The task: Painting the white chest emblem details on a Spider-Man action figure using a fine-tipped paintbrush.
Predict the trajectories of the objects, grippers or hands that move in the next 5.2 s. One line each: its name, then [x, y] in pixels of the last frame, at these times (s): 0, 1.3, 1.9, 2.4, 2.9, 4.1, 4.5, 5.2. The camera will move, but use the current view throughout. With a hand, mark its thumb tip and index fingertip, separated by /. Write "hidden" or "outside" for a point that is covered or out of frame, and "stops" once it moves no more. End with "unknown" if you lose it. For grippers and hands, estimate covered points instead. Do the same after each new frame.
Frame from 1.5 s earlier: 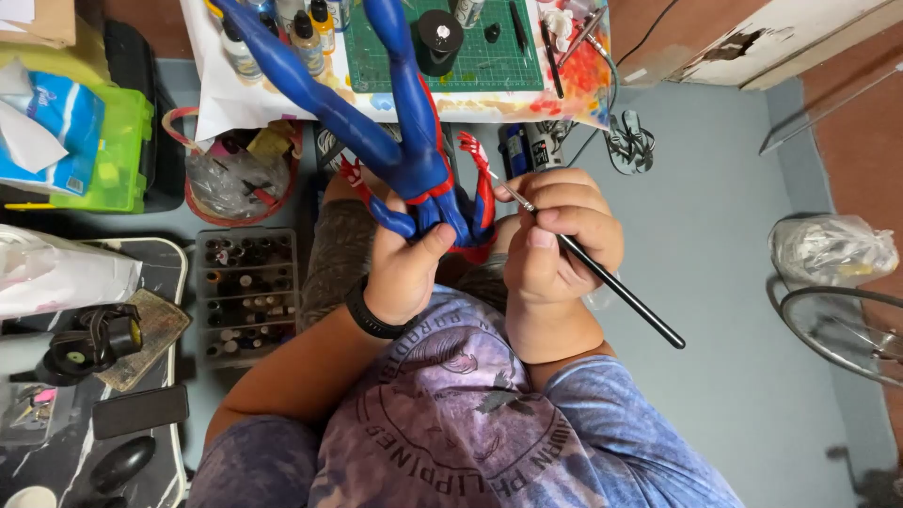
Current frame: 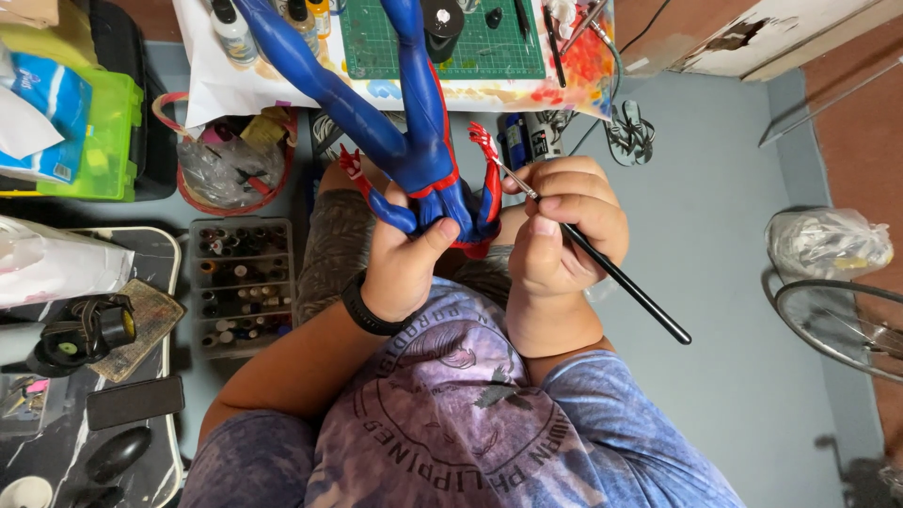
black fine-tipped paintbrush: [595, 254] [596, 256] [599, 255] [597, 254] [596, 255] [600, 256] [598, 256] [578, 303]
left hand: [453, 217]/[421, 158] [452, 216]/[421, 155] [454, 216]/[425, 162] [452, 218]/[424, 164] [451, 217]/[423, 162] [452, 218]/[420, 159] [449, 218]/[417, 157] [452, 226]/[447, 161]
right hand: [535, 218]/[541, 210] [534, 216]/[541, 210] [541, 219]/[547, 212] [537, 215]/[545, 212] [537, 218]/[543, 212] [541, 219]/[545, 214] [535, 216]/[542, 213] [520, 259]/[524, 253]

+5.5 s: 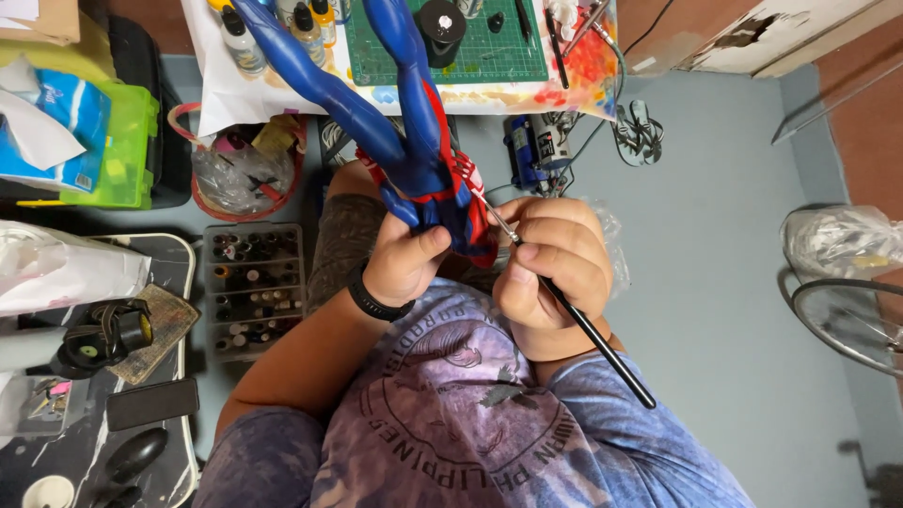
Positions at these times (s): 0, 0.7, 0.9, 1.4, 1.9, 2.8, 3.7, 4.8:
black fine-tipped paintbrush: [569, 303] [565, 301] [565, 299] [566, 297] [568, 298] [569, 295] [615, 241] [610, 217]
left hand: [450, 228]/[447, 169] [460, 230]/[451, 165] [451, 228]/[443, 166] [456, 228]/[449, 164] [458, 227]/[451, 162] [460, 227]/[451, 161] [453, 223]/[432, 180] [442, 217]/[395, 187]
right hand: [512, 260]/[521, 257] [510, 256]/[518, 250] [510, 253]/[517, 249] [511, 252]/[516, 247] [513, 253]/[520, 248] [512, 254]/[518, 245] [566, 210]/[568, 207] [556, 189]/[561, 189]

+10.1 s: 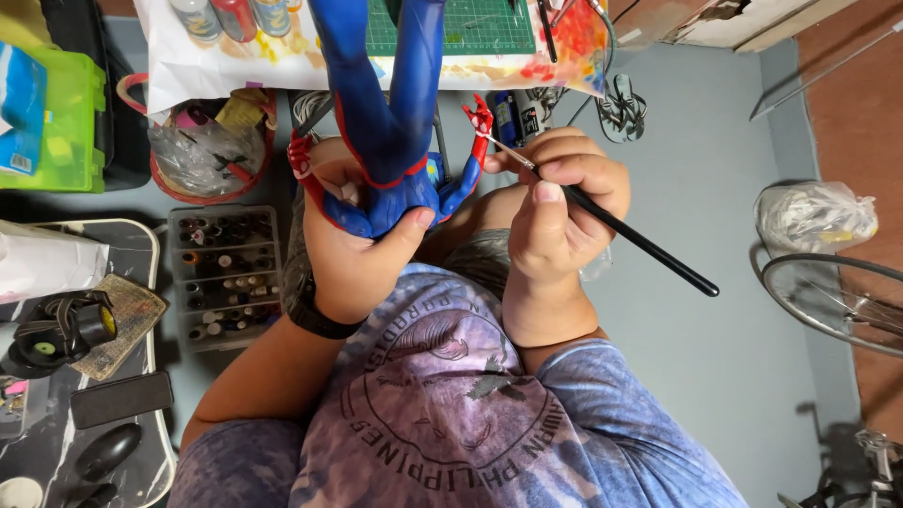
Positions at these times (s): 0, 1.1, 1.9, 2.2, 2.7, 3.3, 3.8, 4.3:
Spider-Man action figure: [391, 152] [392, 155] [329, 99] [337, 89] [339, 89] [432, 134] [466, 146] [474, 149]
black fine-tipped paintbrush: [600, 213] [603, 214] outside outside [588, 33] [603, 245] [597, 258] [583, 271]
left hand: [426, 200]/[368, 155] [434, 199]/[375, 158] [329, 163]/[256, 125] [320, 155]/[257, 128] [321, 153]/[249, 125] [357, 182]/[308, 153] [403, 186]/[343, 167] [379, 185]/[356, 171]
right hand: [543, 180]/[546, 178] [550, 176]/[550, 177] outside outside/[476, 33] [529, 17]/[534, 6] [542, 224]/[545, 217] [535, 228]/[548, 225] [526, 229]/[538, 227]

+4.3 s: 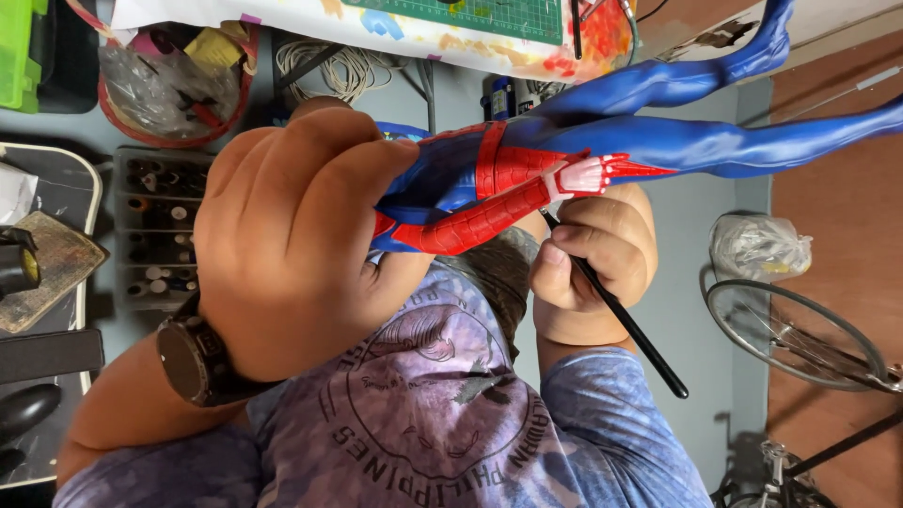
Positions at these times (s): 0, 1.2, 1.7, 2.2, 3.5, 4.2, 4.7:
left hand: [416, 177]/[397, 158] [421, 180]/[397, 161] [410, 176]/[395, 159] [420, 189]/[390, 157] [425, 191]/[389, 158] [427, 192]/[388, 156] [428, 198]/[390, 159]

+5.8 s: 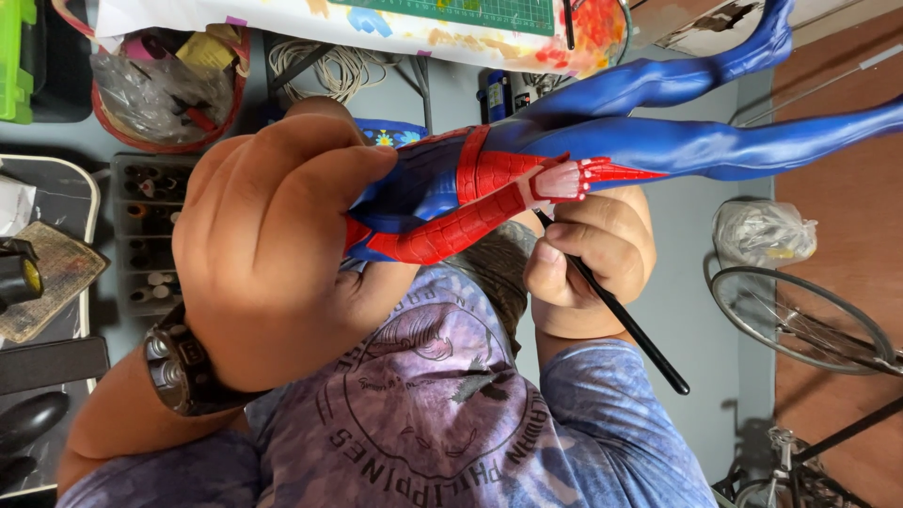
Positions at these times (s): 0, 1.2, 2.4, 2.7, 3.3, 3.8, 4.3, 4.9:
Spider-Man action figure: [519, 159] [516, 156] outside outside [362, 40] [450, 228] [441, 265] [453, 279]
black fine-tipped paintbrush: [605, 296] [611, 297] outside outside [758, 131] [725, 224] [607, 217] [624, 258]
left hand: [417, 199]/[373, 158] [420, 203]/[372, 154] [219, 61]/outside [239, 60]/outside [222, 76]/[217, 31] [341, 147]/[401, 244] [383, 323]/[398, 290] [388, 352]/[412, 309]
right hand: [552, 241]/[561, 239] [554, 247]/[561, 243] outside outside [736, 105]/[739, 103] [675, 213]/[673, 193] [564, 210]/[567, 198] [550, 231]/[549, 232]

